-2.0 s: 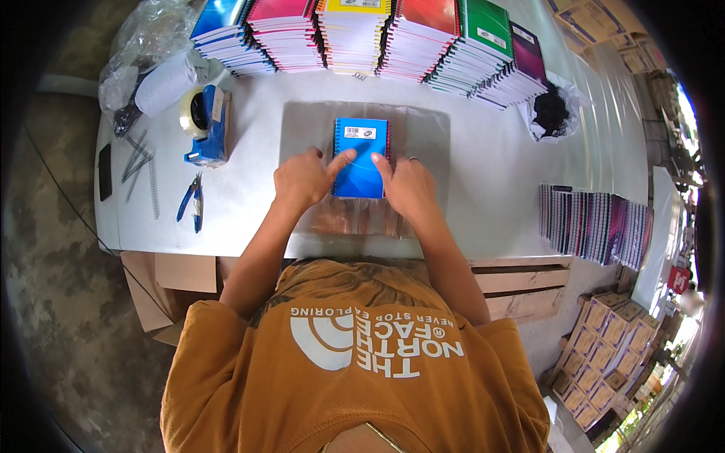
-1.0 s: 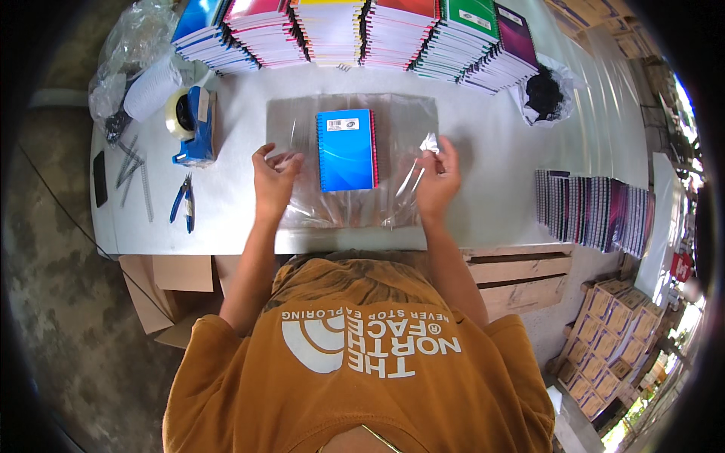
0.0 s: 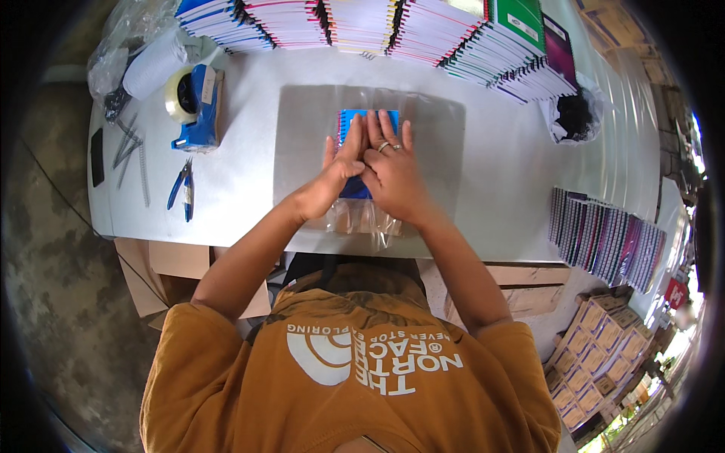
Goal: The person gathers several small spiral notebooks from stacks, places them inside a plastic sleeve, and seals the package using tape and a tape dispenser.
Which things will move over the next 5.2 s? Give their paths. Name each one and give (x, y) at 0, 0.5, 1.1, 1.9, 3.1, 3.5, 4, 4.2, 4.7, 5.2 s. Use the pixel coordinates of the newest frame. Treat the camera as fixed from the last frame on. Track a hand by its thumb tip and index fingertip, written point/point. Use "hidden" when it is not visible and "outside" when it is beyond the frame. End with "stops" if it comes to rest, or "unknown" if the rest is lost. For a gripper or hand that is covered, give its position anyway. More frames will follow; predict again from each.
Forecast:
stack of small spiral notebooks: (367, 155) (369, 153) (363, 150) (359, 153) (364, 139) (364, 136) (361, 136) (361, 137) (363, 134) (361, 141)
clear plastic sleeve: (367, 168) (367, 167) (362, 162) (359, 167) (365, 143) stops
blue tape dispenser: (198, 109) (198, 109) (198, 109) (198, 109) (198, 109) (198, 109) (198, 109) (250, 135) (194, 112) (194, 112)
left hand: (363, 165)/(360, 117) (299, 186)/(280, 154) (218, 154)/(225, 162) (361, 146)/(331, 144) (383, 195)/(336, 115) (367, 114)/(365, 88) (231, 156)/(221, 147) (236, 156)/(236, 163) (210, 188)/(214, 189) (359, 154)/(355, 186)
right hand: (365, 168)/(371, 170) (371, 178)/(376, 183) (374, 175)/(369, 126) (361, 178)/(362, 124) (364, 172)/(371, 134) (373, 151)/(366, 127) (373, 150)/(383, 116) (374, 149)/(379, 119) (375, 148)/(380, 119) (378, 158)/(362, 132)

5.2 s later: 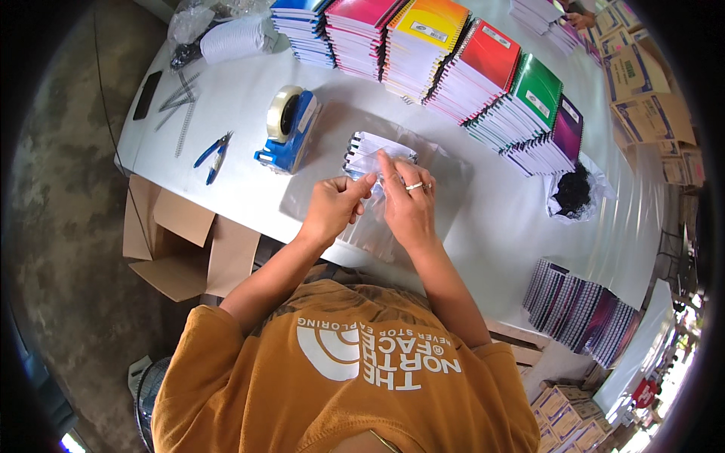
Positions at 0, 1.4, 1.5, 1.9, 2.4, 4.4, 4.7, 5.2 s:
stack of small spiral notebooks: (379, 164) (396, 155) (403, 163) (404, 156) (388, 161) (385, 150) stops
clear plastic sleeve: (379, 166) (395, 154) (402, 162) (404, 156) (388, 161) (385, 151) stops
blue tape dispenser: (289, 130) (289, 130) (289, 130) (289, 130) (289, 130) (266, 113) stops
left hand: (374, 174)/(363, 201) (371, 133)/(379, 106) (370, 127)/(380, 108) (354, 128)/(349, 65) (363, 165)/(364, 136) (261, 117)/(256, 137) (248, 144)/(259, 144) (383, 157)/(376, 182)
right hand: (389, 184)/(383, 156) (436, 150)/(441, 114) (452, 165)/(468, 119) (371, 171)/(432, 134) (403, 148)/(414, 136) (397, 164)/(412, 142) (396, 164)/(411, 139) (392, 174)/(400, 147)

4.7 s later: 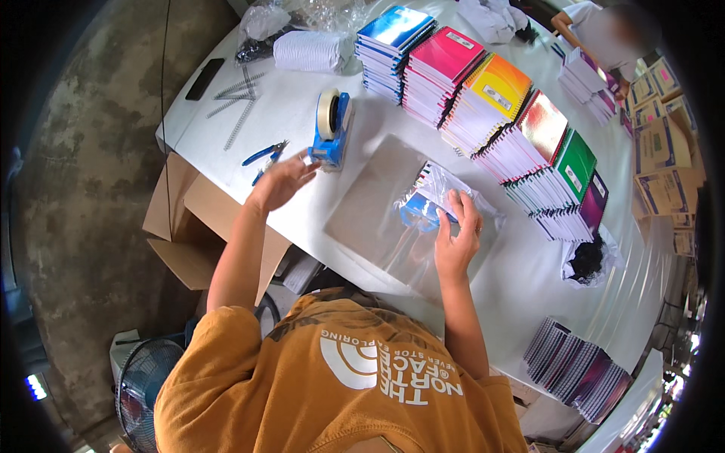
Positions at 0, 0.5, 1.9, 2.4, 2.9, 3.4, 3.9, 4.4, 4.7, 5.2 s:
stack of small spiral notebooks: (438, 198) (436, 199) (602, 386) stops
clear plastic sleeve: (438, 199) (436, 200) (601, 386) stops
stack of small spiral notebooks: hidden hidden hidden (592, 193) (595, 194) (605, 217) (557, 263) (560, 262) (556, 264) (530, 283)
left hand: (305, 159)/(314, 161) (434, 204)/(422, 225) (578, 372)/(618, 356) (577, 220)/(586, 208) (594, 215)/(600, 207) (589, 240)/(606, 239) (562, 183)/(576, 166) (598, 132)/(581, 144) (597, 246)/(616, 240) (544, 178)/(571, 162)
right hand: (442, 211)/(461, 193) (437, 220)/(452, 198) (571, 407)/(587, 414) (592, 290)/(596, 279) (599, 211)/(586, 212) (611, 231)/(605, 214) (567, 270)/(565, 251) (571, 272)/(572, 250) (571, 272)/(568, 249) (544, 290)/(529, 266)

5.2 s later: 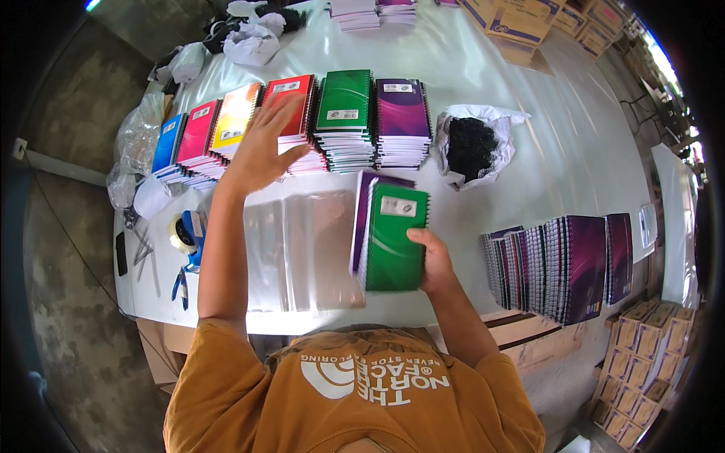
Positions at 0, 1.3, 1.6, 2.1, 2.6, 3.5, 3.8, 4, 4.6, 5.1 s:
stack of small spiral notebooks: (392, 236) (345, 209) (346, 212) (334, 217) (337, 225) (332, 243) (328, 237) (302, 252) (284, 268) (292, 273)
left hand: (306, 150)/(314, 112) (260, 177)/(266, 153) (230, 170)/(219, 134) (299, 225)/(302, 198) (239, 149)/(235, 127) (168, 170)/(159, 149) (223, 224)/(221, 207) (306, 293)/(296, 275) (278, 293)/(261, 236) (294, 294)/(280, 253)
right hand: (409, 231)/(383, 222) (374, 191)/(348, 188) (356, 206)/(340, 196) (352, 204)/(336, 199) (362, 201)/(341, 202) (353, 230)/(332, 227) (350, 225)/(331, 219) (324, 251)/(315, 224) (282, 297)/(289, 242) (284, 295)/(303, 248)

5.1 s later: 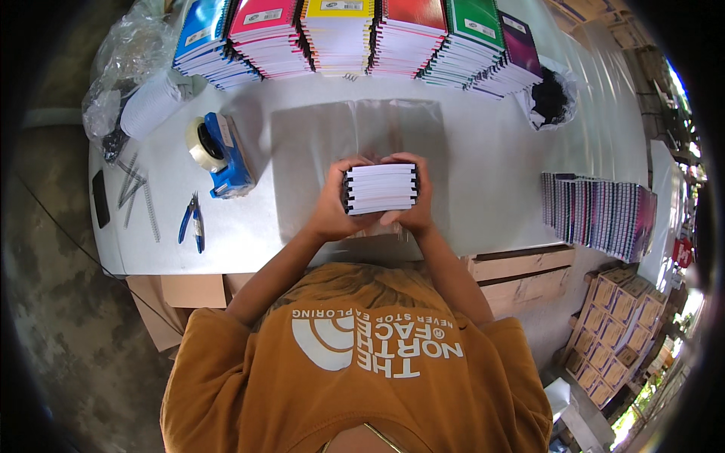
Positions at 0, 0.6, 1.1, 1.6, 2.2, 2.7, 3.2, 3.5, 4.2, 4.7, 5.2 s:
stack of small spiral notebooks: (381, 189) (352, 156) (355, 159) (353, 159) (353, 159) (353, 159) (353, 159) (353, 159) (353, 159) (356, 170) (361, 166)
left hand: (383, 216)/(366, 164) (361, 177)/(335, 170) (340, 151)/(318, 138) (297, 168)/(281, 152) (298, 172)/(285, 166) (290, 154)/(288, 162) (282, 155)/(277, 153) (300, 163)/(295, 160) (335, 182)/(327, 187) (363, 193)/(353, 145) (364, 222)/(361, 183)
right hand: (370, 217)/(394, 159) (355, 157)/(385, 165) (376, 163)/(380, 145) (421, 169)/(430, 155) (423, 167)/(436, 151) (428, 157)/(431, 151) (428, 156)/(435, 148) (424, 153)/(435, 142) (402, 168)/(406, 169) (362, 178)/(363, 182) (362, 188)/(371, 192)

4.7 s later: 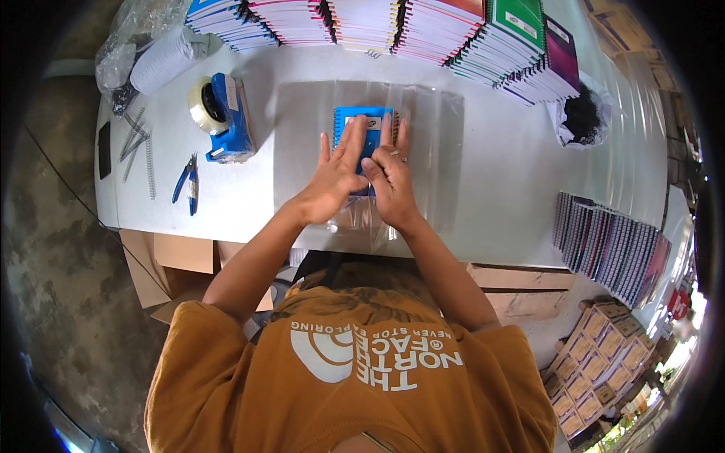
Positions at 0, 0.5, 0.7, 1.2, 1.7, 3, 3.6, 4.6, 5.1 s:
stack of small spiral notebooks: (364, 151) (370, 147) (369, 147) (368, 145) (363, 148) (363, 137) (354, 141) (360, 137) (358, 134)
clear plastic sleeve: (367, 164) (370, 163) (369, 164) (360, 162) (361, 163) (363, 148) (353, 152) (352, 149) (355, 144)
left hand: (365, 176)/(363, 123) (364, 207)/(366, 166) (318, 209)/(312, 196) (209, 153)/(225, 146) (356, 142)/(340, 152) (365, 172)/(330, 105) (356, 159)/(365, 138) (284, 128)/(310, 145) (341, 165)/(327, 181)
right hand: (367, 161)/(369, 165) (366, 171)/(376, 176) (365, 175)/(373, 182) (371, 168)/(364, 131) (367, 172)/(358, 118) (362, 167)/(354, 135) (367, 157)/(381, 129) (366, 159)/(372, 132) (355, 166)/(346, 121)

